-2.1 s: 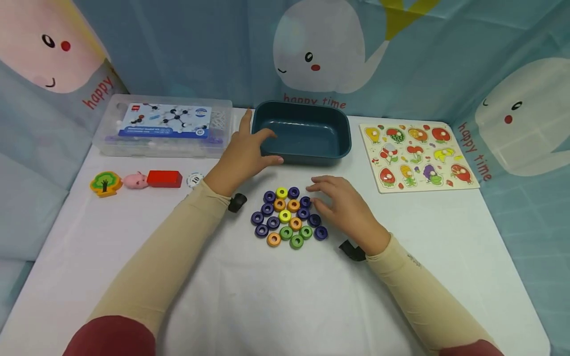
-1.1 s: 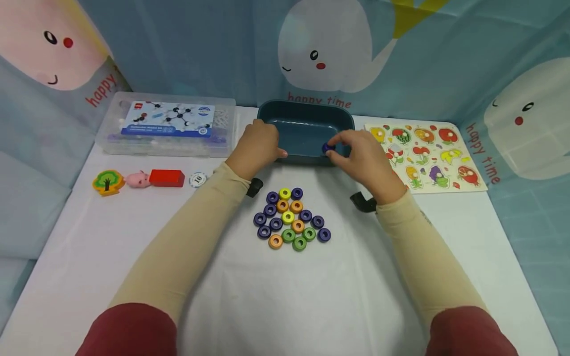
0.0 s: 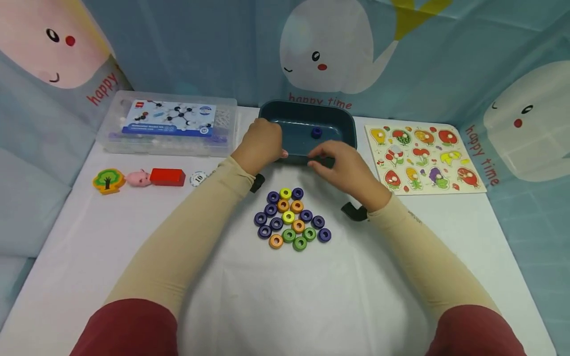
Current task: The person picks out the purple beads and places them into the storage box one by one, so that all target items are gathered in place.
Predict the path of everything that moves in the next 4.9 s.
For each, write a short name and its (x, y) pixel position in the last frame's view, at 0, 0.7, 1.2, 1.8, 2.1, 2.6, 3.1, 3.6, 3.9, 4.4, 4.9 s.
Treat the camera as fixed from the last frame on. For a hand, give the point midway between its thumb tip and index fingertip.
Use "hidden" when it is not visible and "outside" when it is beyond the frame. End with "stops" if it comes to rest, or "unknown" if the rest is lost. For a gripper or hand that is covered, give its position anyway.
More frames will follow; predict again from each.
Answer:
purple ring bead: (297, 194) (297, 194) (318, 148) (322, 134) stops
purple ring bead: (318, 222) (318, 222) (318, 222) (318, 222) (318, 222) (318, 222) (318, 208) (332, 140) (328, 139) stops
right hand: (303, 161) (290, 197) (312, 151) (318, 134) (317, 132) (312, 215) (310, 211) (328, 141) (323, 141) (323, 136) (317, 237)

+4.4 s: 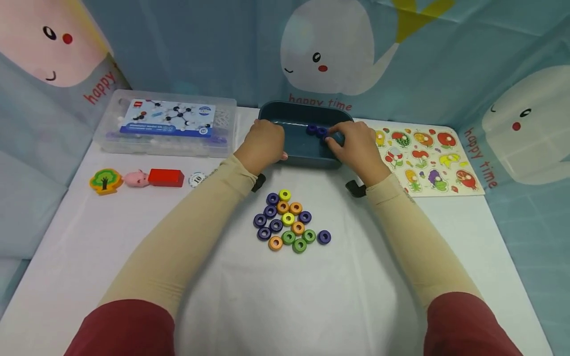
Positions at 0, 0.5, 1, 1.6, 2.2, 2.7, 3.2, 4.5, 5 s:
purple ring bead: (324, 237) (323, 236) (324, 228) (305, 137) (297, 137) stops
purple ring bead: (305, 217) (305, 217) (305, 217) (305, 217) (305, 217) (304, 216) (304, 215) (311, 141) (307, 139)
right hand: (323, 137) (318, 239) (318, 231) (301, 135) (305, 135) (300, 220) (299, 219) (306, 141) (290, 170)

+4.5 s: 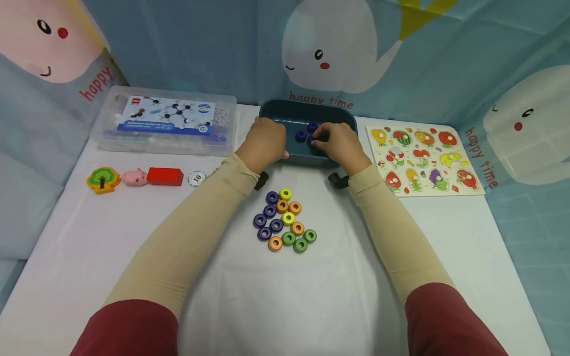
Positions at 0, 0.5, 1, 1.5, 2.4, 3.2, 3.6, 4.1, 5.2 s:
purple ring bead: (276, 225) (276, 225) (275, 225) (280, 204) (318, 139) stops
purple ring bead: (272, 198) (272, 198) (272, 198) (272, 198) (272, 198) (272, 198) (271, 196) (282, 181) (314, 142)
right hand: (307, 139) (291, 169) (273, 234) (279, 208) (314, 141) (271, 196) (265, 199) (278, 185) (310, 134)

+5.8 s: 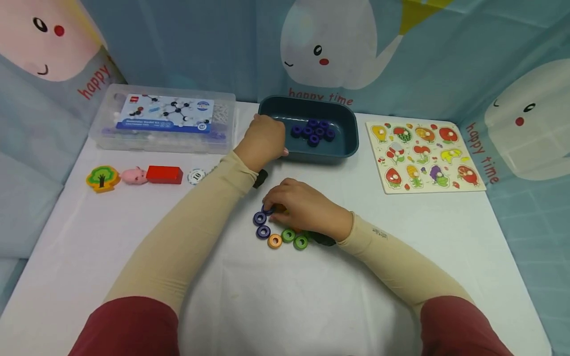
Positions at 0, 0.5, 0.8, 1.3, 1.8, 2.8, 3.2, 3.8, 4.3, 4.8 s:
purple ring bead: (268, 209) (287, 172) (326, 142) (318, 141) (314, 138) stops
purple ring bead: (259, 219) (259, 219) (259, 219) (259, 219) (259, 219) (308, 157) (322, 140) stops
purple ring bead: (263, 232) (263, 232) (263, 232) (263, 232) (263, 232) (263, 232) (263, 232) (263, 232) (260, 231) (335, 136)
right hand: (263, 216) (282, 177) (319, 141) (312, 136) unknown

